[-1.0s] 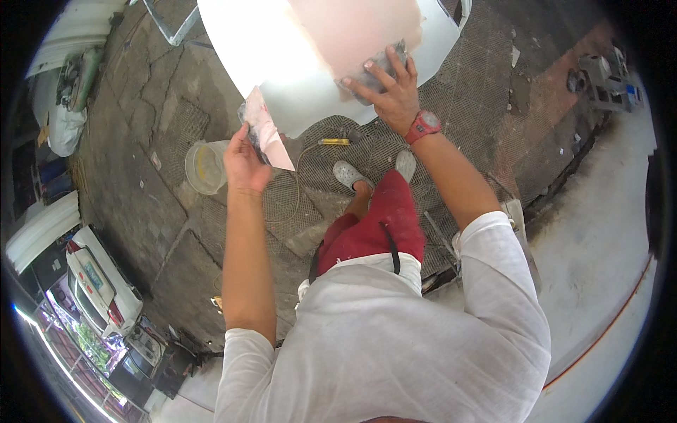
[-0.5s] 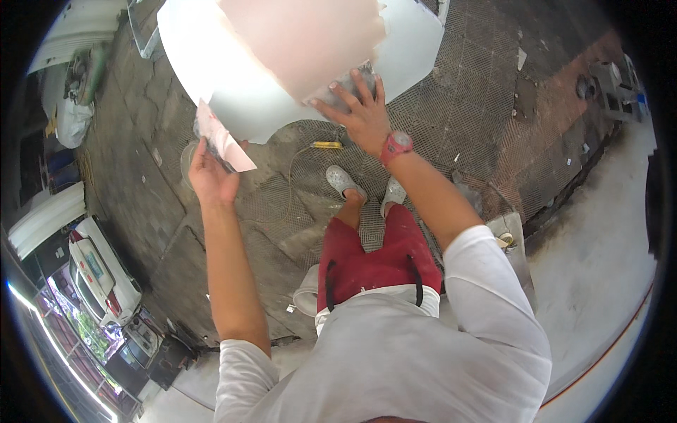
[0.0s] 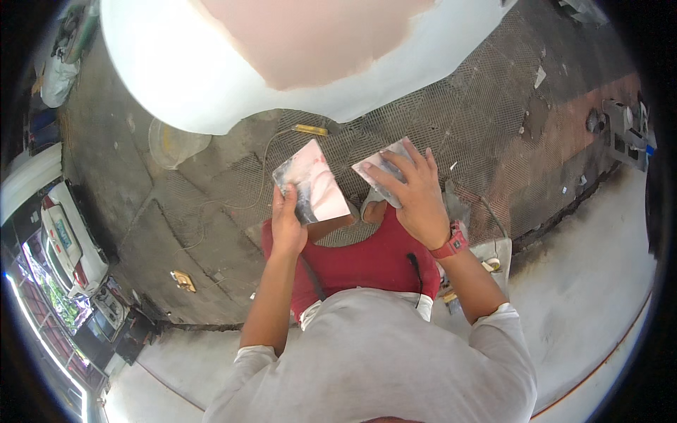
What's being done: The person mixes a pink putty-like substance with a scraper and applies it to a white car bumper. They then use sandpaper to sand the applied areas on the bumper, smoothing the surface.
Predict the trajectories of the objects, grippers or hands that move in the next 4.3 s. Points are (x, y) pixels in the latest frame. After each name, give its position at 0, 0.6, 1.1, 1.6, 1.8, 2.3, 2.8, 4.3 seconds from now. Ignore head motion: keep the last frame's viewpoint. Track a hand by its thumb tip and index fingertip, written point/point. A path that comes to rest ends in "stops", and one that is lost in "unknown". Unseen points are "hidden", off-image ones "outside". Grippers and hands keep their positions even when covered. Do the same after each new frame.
metal scraper with pink putty blob: (311, 183) (306, 152) (312, 150) (310, 147) (338, 141) (352, 123) (356, 121) (351, 136)
flat grey metal scraper: (390, 172) (355, 159) (364, 142) (427, 130) (500, 68) hidden hidden (336, 53)
left hand: (289, 186)/(293, 173) (294, 159)/(293, 150) (298, 153)/(299, 142) (294, 145)/(300, 131) (322, 133)/(326, 112) (338, 112)/(348, 99) (341, 112)/(349, 95) (339, 126)/(350, 113)
right hand: (396, 193)/(370, 166) (362, 177)/(343, 177) (375, 152)/(352, 143) (423, 147)/(431, 118) (481, 93)/(505, 36) unknown

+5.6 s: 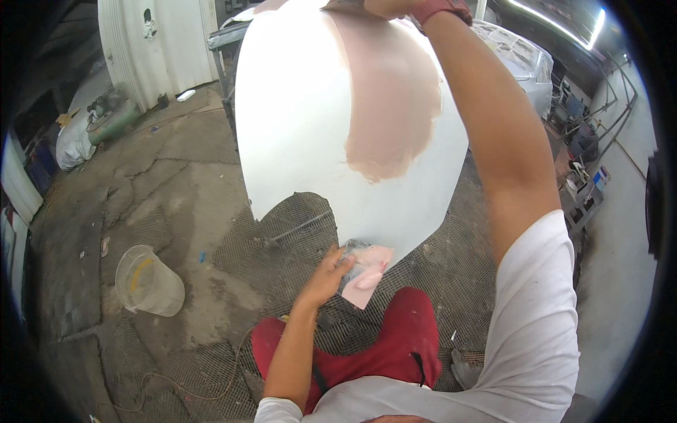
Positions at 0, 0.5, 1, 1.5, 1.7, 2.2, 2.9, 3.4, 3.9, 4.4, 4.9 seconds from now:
metal scraper with pink putty blob: (364, 272) (365, 276) (364, 278) (360, 275) (352, 273) (351, 260) (353, 253) (350, 256) (357, 261) (355, 266) (356, 268)
flat grey metal scraper: (347, 5) (375, 71) (383, 153) (382, 195) (412, 216) (414, 272) (452, 36) (399, 26) (380, 19) (419, 127) (427, 53)
left hand: (351, 256)/(356, 249) (354, 261)/(360, 254) (354, 263)/(358, 255) (349, 259)/(351, 248) (338, 262)/(333, 247) (331, 258)/(327, 245) (337, 247)/(333, 232) (338, 247)/(334, 236) (345, 250)/(346, 245) stops
right hand: (363, 1)/(335, 2) (407, 81)/(360, 55) (401, 172)/(360, 144) (388, 212)/(359, 194) (413, 235)/(398, 205) (419, 292)/(398, 276) (456, 55)/(428, 16) (416, 27)/(387, 20) (402, 22)/(375, 16) (429, 150)/(409, 121) (433, 75)/(419, 37)

